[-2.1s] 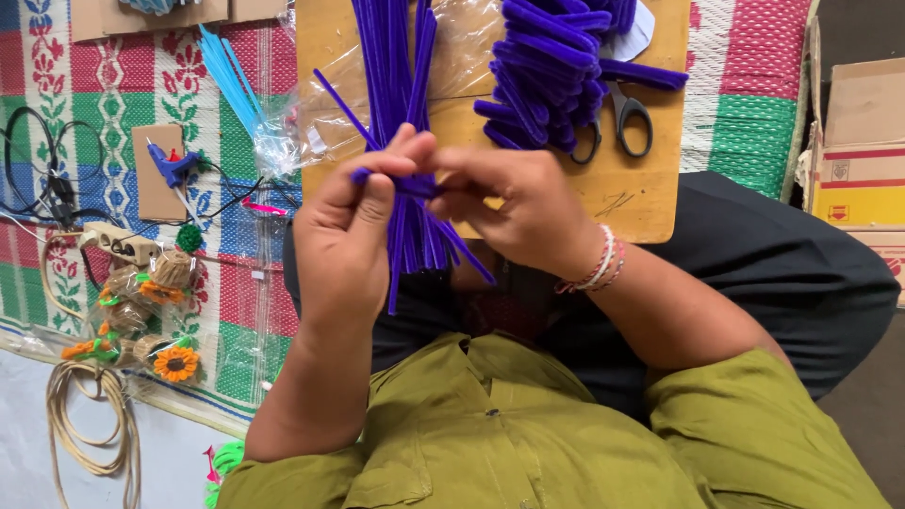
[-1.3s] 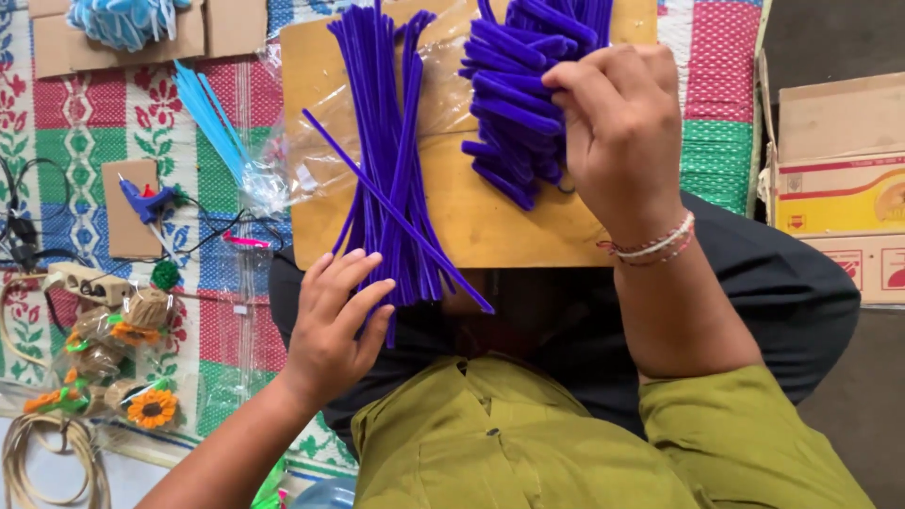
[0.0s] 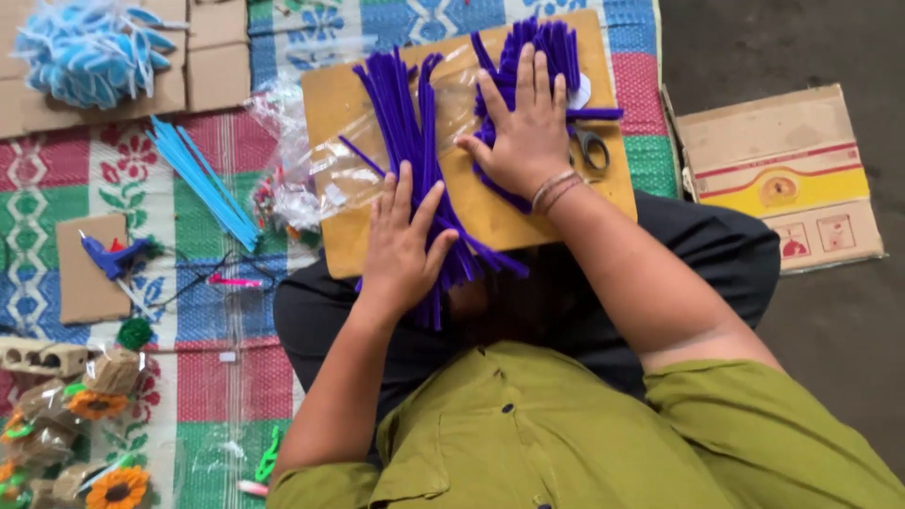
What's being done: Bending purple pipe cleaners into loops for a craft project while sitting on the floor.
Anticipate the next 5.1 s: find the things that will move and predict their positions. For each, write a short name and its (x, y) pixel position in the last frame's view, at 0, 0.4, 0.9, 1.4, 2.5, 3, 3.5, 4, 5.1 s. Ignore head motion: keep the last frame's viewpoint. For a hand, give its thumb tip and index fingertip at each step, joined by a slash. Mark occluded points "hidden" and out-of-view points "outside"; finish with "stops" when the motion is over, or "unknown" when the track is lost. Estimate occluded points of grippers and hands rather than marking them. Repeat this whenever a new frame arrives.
purple pipe cleaner: (428, 212) (428, 212) (439, 192) (406, 225) (518, 291) (536, 250) (479, 188) (484, 192) (527, 203)
left hand: (456, 232)/(438, 185) (446, 241)/(431, 198) (435, 233)/(421, 190) (308, 221)/(308, 191) (481, 265)/(511, 250) (513, 280)/(546, 268) (410, 242)/(430, 253) (426, 229)/(443, 235) (506, 239)/(521, 243)
right hand: (457, 137)/(485, 67) (451, 127)/(477, 54) (479, 267)/(476, 250) (495, 352)/(482, 340) (544, 330)/(543, 342) (523, 293)/(518, 304) (521, 291)/(511, 310) (515, 299)/(512, 286) (514, 293)/(511, 296)

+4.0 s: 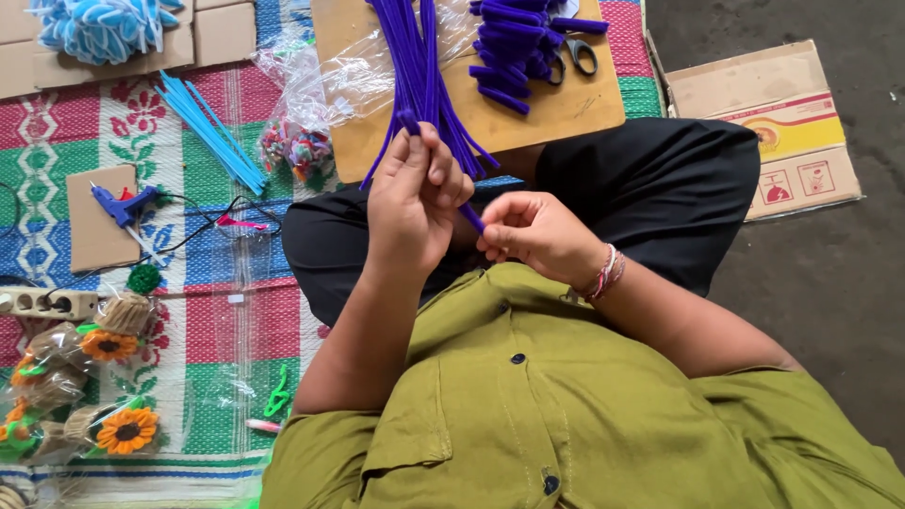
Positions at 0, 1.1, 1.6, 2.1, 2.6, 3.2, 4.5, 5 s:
purple pipe cleaner: (445, 181) (486, 189) (488, 186) (479, 189) (482, 193) hidden hidden hidden
purple pipe cleaner: hidden hidden hidden hidden hidden hidden (456, 94) (430, 153)
left hand: (412, 133)/(428, 138) (478, 172)/(491, 177) (483, 190)/(506, 179) (485, 179)/(500, 199) (484, 176)/(501, 196) (444, 137)/(438, 103) (449, 157)/(438, 141) (359, 106)/(370, 77)
right hand: (488, 233)/(484, 223) (491, 204)/(488, 212) (496, 208)/(492, 221) (487, 212)/(479, 209) (494, 209)/(488, 214) outside (457, 98)/(456, 94) (453, 179)/(435, 152)

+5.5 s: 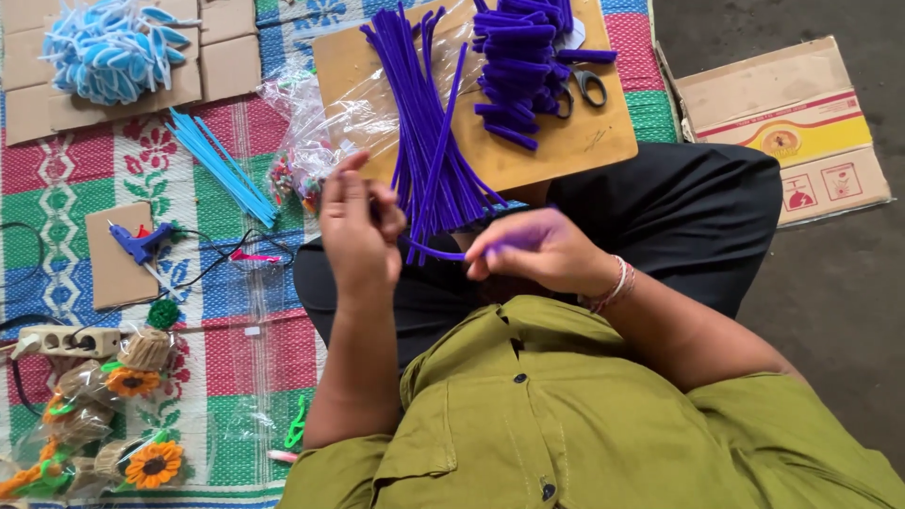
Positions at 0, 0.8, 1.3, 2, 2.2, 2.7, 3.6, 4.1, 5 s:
purple pipe cleaner: (441, 254) (461, 230) (431, 216) (440, 219) (446, 237) (480, 242) (485, 209) (476, 203) (488, 214)
left hand: (341, 168)/(360, 151) (439, 181)/(466, 164) (367, 170)/(397, 181) (389, 163)/(419, 169) (403, 158)/(429, 165) (449, 169)/(471, 172) (476, 201)/(503, 179) (471, 184)/(499, 197) (494, 209)/(508, 218)
right hand: (486, 262)/(473, 261) (471, 253)/(481, 269) (478, 249)/(476, 273) (479, 262)/(474, 246) (480, 249)/(470, 223) (479, 258)/(473, 252) (486, 238)/(489, 246) (490, 230)/(490, 210) (492, 238)/(484, 242)

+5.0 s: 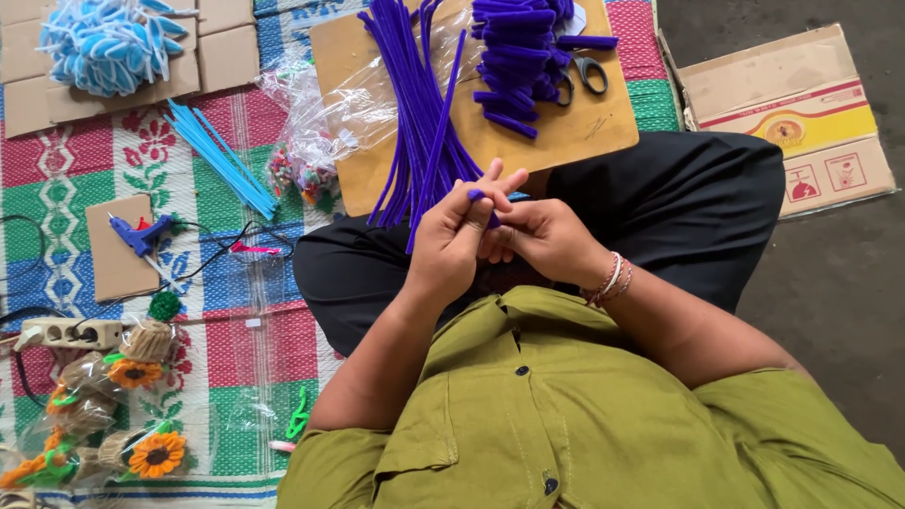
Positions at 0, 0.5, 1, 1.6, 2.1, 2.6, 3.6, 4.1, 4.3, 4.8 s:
purple pipe cleaner: (485, 209) (480, 202) (588, 21) hidden hidden hidden hidden hidden hidden hidden
small wooden table: (472, 86) (472, 86) (472, 86) (455, 78) (452, 84) (453, 85) (457, 97) (458, 101) stops
left hand: (491, 204)/(505, 213) (476, 189)/(504, 199) (397, 157)/(397, 141) (378, 137)/(373, 118) (381, 139)/(375, 117) (382, 137)/(376, 112) (377, 128)/(372, 104) (380, 126)/(374, 104) (376, 128)/(372, 105) (371, 126)/(370, 108)
right hand: (490, 233)/(482, 238) (489, 227)/(491, 216) (606, 31)/(608, 21) (548, 54)/(553, 24) (545, 60)/(548, 37) (544, 56)/(550, 29) (538, 57)/(546, 30) (538, 57)/(543, 32) stops

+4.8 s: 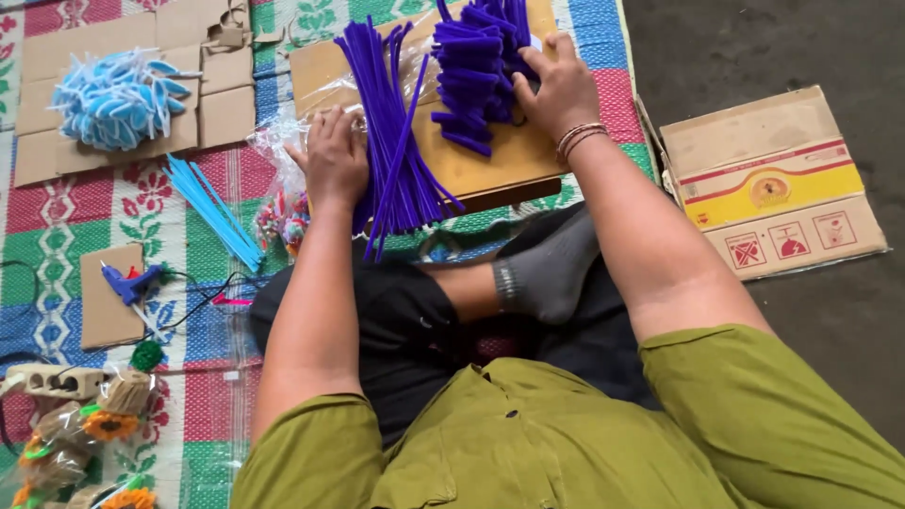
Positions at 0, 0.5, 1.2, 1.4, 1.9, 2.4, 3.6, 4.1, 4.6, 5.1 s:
purple pipe cleaner: hidden hidden hidden hidden hidden hidden (364, 109) (344, 145) (391, 178) (382, 203)
small wooden table: (437, 109) (439, 105) (444, 125) (443, 126) (439, 126) (447, 122) (446, 147) stops
left hand: (359, 132)/(359, 116) (349, 132)/(303, 113) (352, 150)/(312, 128) (351, 155)/(312, 134) (351, 152)/(311, 131) (350, 154)/(305, 131) (358, 116)/(361, 118) (338, 138)/(322, 117) (375, 152)/(357, 105) (360, 135)/(376, 111)
right hand: (519, 74)/(526, 50) (522, 74)/(529, 47) (527, 97)/(534, 72) (527, 96)/(533, 72) (523, 83)/(542, 44) (523, 84)/(536, 55) (510, 106)/(524, 75) (497, 101)/(508, 70) (385, 212)/(381, 191) (388, 211)/(393, 215)

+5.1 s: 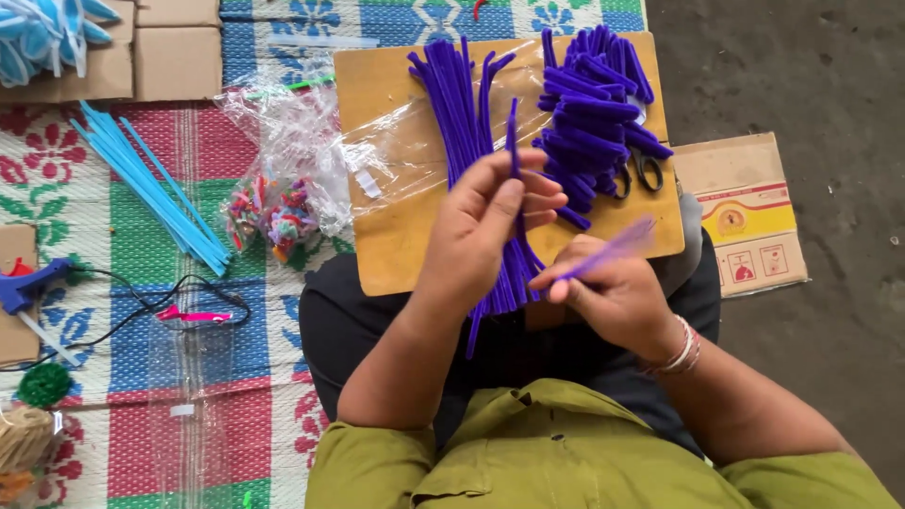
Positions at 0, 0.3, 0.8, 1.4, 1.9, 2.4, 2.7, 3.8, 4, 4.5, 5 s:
purple pipe cleaner: (534, 276) (562, 207) (570, 212) (531, 228) (552, 263) (617, 340) (622, 388) (571, 404) (604, 391) (585, 380) (648, 495)
left hand: (513, 180)/(535, 150) (552, 201)/(578, 192) (560, 212)/(588, 205) (515, 205)/(537, 216) (551, 262)/(567, 273) (615, 363)/(630, 363) (602, 403)/(621, 405) (546, 368)/(558, 357) (576, 361)/(585, 335) (588, 388)/(599, 369) (602, 407)/(600, 346)
right hand: (554, 294)/(537, 286) (547, 269)/(557, 301) (550, 263)/(553, 299) (560, 286)/(553, 298) (575, 331)/(573, 307) (616, 381)/(601, 341) (610, 402)/(610, 390) (619, 465)/(594, 467) (657, 444)/(637, 457) (667, 465)/(657, 482) outside

